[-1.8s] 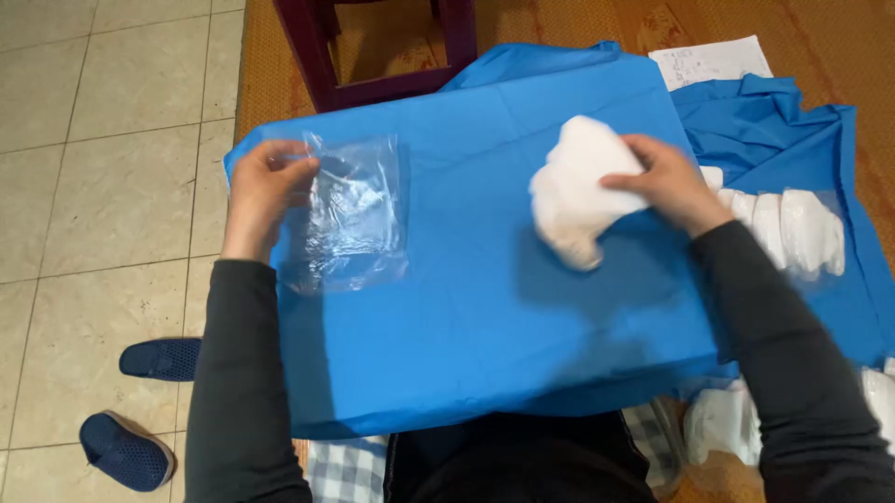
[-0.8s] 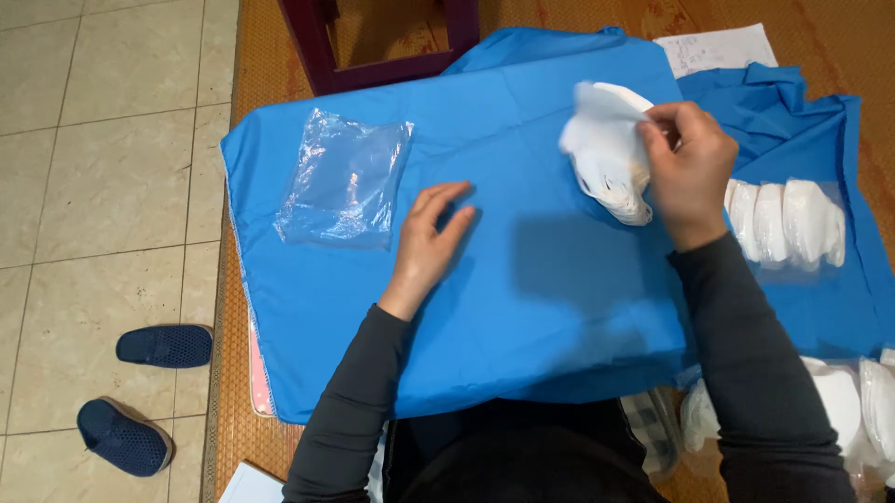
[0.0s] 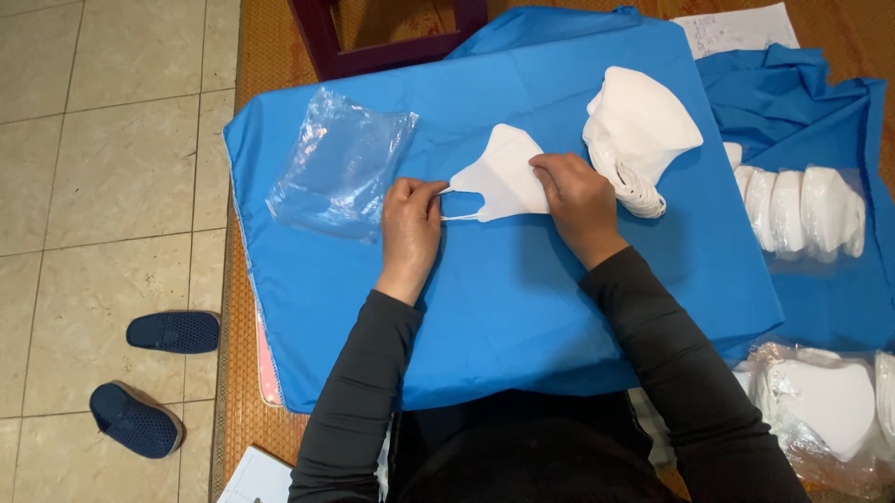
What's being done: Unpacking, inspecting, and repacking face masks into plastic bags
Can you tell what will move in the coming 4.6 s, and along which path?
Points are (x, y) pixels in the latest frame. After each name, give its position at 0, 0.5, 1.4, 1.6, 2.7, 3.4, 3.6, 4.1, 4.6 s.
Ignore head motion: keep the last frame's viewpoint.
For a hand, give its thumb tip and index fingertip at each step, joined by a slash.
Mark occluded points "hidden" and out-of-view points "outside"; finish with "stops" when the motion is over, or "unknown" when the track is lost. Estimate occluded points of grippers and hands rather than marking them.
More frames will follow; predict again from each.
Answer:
white face mask: (646, 119) (646, 119) (642, 112) (640, 112) (505, 170) stops
left hand: (432, 197)/(447, 187) (432, 203)/(444, 186) (438, 188)/(438, 171) (436, 189)/(438, 171) (440, 194)/(443, 172) (445, 202)/(442, 181) (441, 185)/(434, 171) stops
right hand: (537, 167)/(533, 161) (541, 173)/(532, 170) (664, 122)/(687, 105) (676, 114)/(690, 108) (539, 176)/(539, 143) (536, 186)/(530, 170) (605, 131)/(616, 121) (645, 131)/(680, 91) (690, 110)/(692, 85)

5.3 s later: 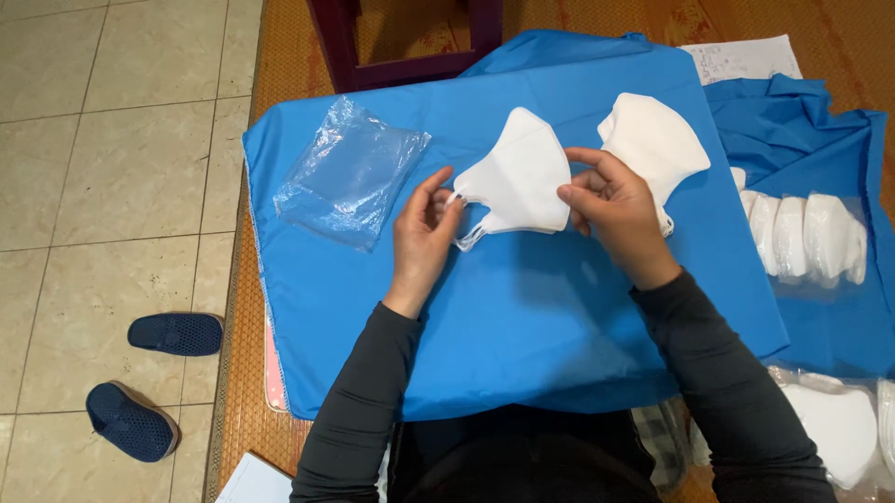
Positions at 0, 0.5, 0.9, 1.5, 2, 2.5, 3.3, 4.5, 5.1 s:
white face mask: (657, 140) (657, 140) (657, 140) (645, 139) (646, 138) (521, 167) (512, 189) stops
white face mask: hidden hidden hidden hidden hidden (656, 144) (656, 144) (646, 140) (633, 125)
left hand: (459, 205)/(447, 169) (458, 220)/(456, 194) (450, 215)/(452, 192) (458, 200)/(438, 169) (460, 201)/(440, 169) (479, 215)/(456, 163) (451, 218)/(452, 195) (453, 198)/(449, 181) (461, 200)/(451, 175)
right hand: (560, 190)/(562, 153) (552, 198)/(542, 180) (554, 199)/(540, 187) (656, 154)/(689, 114) (686, 136)/(692, 127) (562, 183)/(564, 144) (548, 197)/(541, 177) (687, 147)/(698, 145) (692, 141)/(690, 142)

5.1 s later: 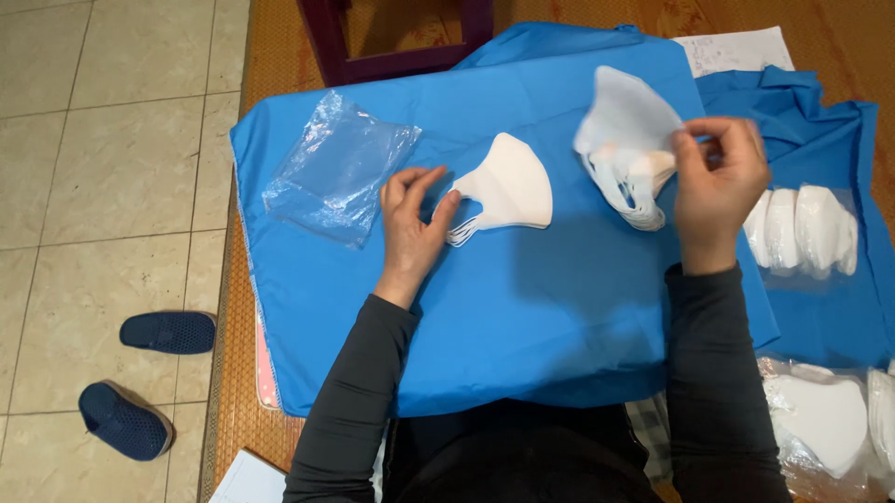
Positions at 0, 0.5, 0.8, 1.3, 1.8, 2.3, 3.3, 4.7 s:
white face mask: (626, 117) (508, 166) (503, 183) (507, 184) (507, 184) (507, 184) hidden hidden
white face mask: hidden (646, 139) (646, 139) (646, 139) (640, 138) (639, 131) (517, 171) (507, 185)
left hand: (454, 194)/(444, 169) (442, 192)/(429, 159) (447, 206)/(447, 176) (453, 210)/(446, 183) (452, 199)/(445, 178) (452, 199)/(445, 178) (475, 211)/(467, 176) (456, 208)/(445, 182)
right hand: (686, 134)/(683, 134) (547, 182)/(555, 142) (547, 195)/(536, 170) (561, 175)/(556, 158) (658, 152)/(692, 124) (682, 135)/(685, 138) (553, 199)/(550, 157) (652, 146)/(665, 124)

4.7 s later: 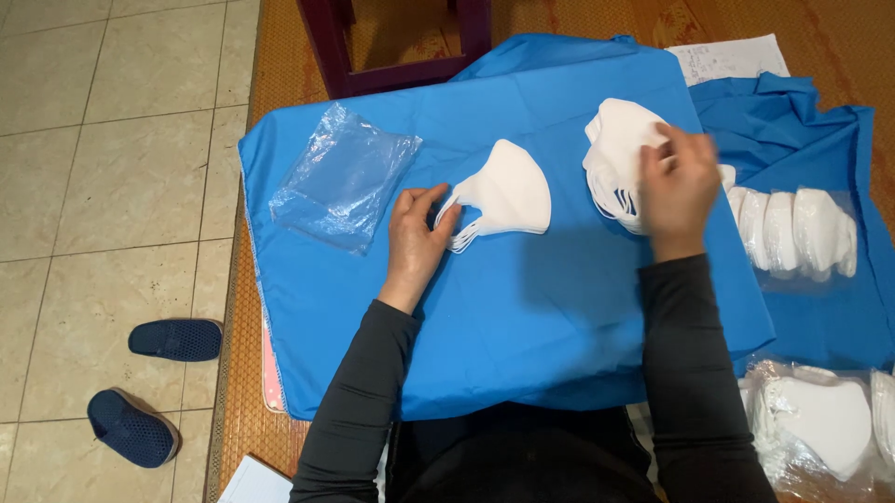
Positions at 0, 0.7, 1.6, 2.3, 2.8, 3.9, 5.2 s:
white face mask: (628, 145) (635, 135) (517, 159) (505, 184) (504, 184) (506, 184) hidden
white face mask: hidden hidden (640, 142) (640, 142) (640, 142) (642, 134) (517, 163)
left hand: (457, 211)/(446, 186) (454, 204)/(446, 183) (477, 220)/(443, 153) (455, 214)/(448, 184) (449, 216)/(449, 186) (450, 202)/(444, 180) (445, 198)/(432, 163)
right hand: (648, 148)/(659, 127) (675, 148)/(687, 140) (561, 181)/(573, 146) (542, 195)/(538, 169) (547, 192)/(539, 177) (686, 151)/(693, 138) (557, 182)/(568, 138)

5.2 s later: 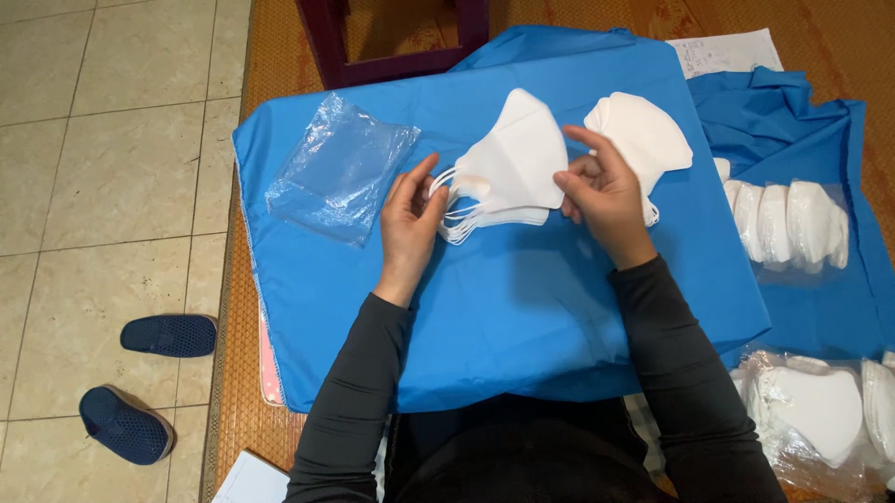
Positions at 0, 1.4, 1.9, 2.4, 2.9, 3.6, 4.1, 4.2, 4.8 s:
white face mask: (517, 156) (505, 179) (505, 179) (505, 179) hidden hidden hidden hidden hidden
white face mask: (645, 137) (645, 137) (638, 133) (636, 131) (540, 157) (504, 178) stops
left hand: (444, 192)/(432, 156) (453, 197)/(438, 173) (454, 199)/(438, 173) (456, 199)/(441, 171) (481, 220)/(447, 146) (445, 203)/(447, 179) (443, 211)/(449, 182) (443, 211)/(448, 182) (455, 196)/(440, 172)
right hand: (557, 176)/(568, 131) (658, 152)/(690, 118) (655, 156)/(683, 127) (682, 128)/(681, 130) (592, 163)/(596, 149) (544, 181)/(532, 162) (544, 185)/(529, 177) (545, 185)/(529, 176) (645, 163)/(687, 122)

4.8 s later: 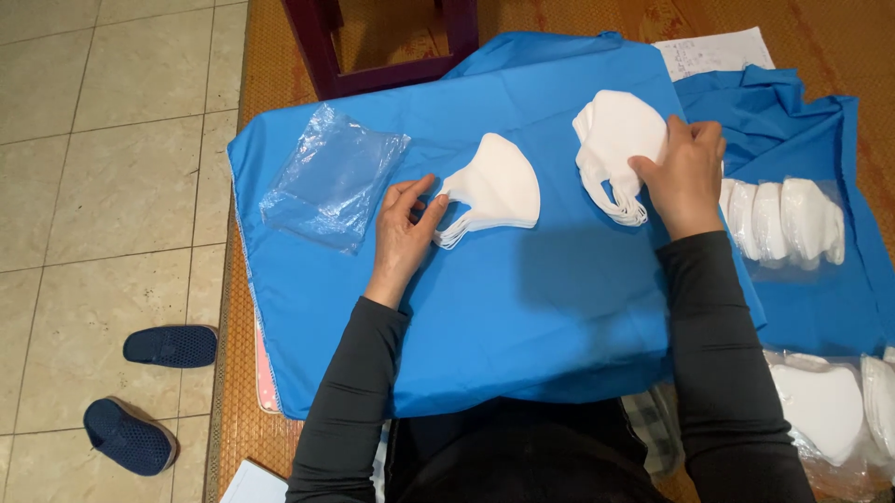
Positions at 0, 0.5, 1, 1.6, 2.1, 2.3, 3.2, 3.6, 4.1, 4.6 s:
white face mask: (624, 137) (619, 138) (523, 159) (497, 174) (493, 182) (492, 182) (496, 180) (496, 180) (496, 180) hidden
white face mask: hidden hidden (627, 139) (627, 139) (627, 139) (627, 139) (619, 140) (619, 137) (605, 133) (501, 165)
left hand: (445, 201)/(430, 178) (445, 202)/(431, 176) (465, 221)/(432, 154) (438, 207)/(432, 176) (437, 218)/(436, 188) (435, 216)/(439, 189) (446, 203)/(431, 177) (446, 204)/(432, 178) (450, 201)/(434, 173) (446, 198)/(431, 162)
right hand: (634, 164)/(674, 123) (636, 160)/(660, 125) (570, 179)/(567, 162) (537, 182)/(539, 146) (532, 190)/(523, 177) (532, 189)/(523, 180) (632, 165)/(664, 120) (632, 168)/(663, 113) (658, 133)/(655, 132) (544, 177)/(547, 137)

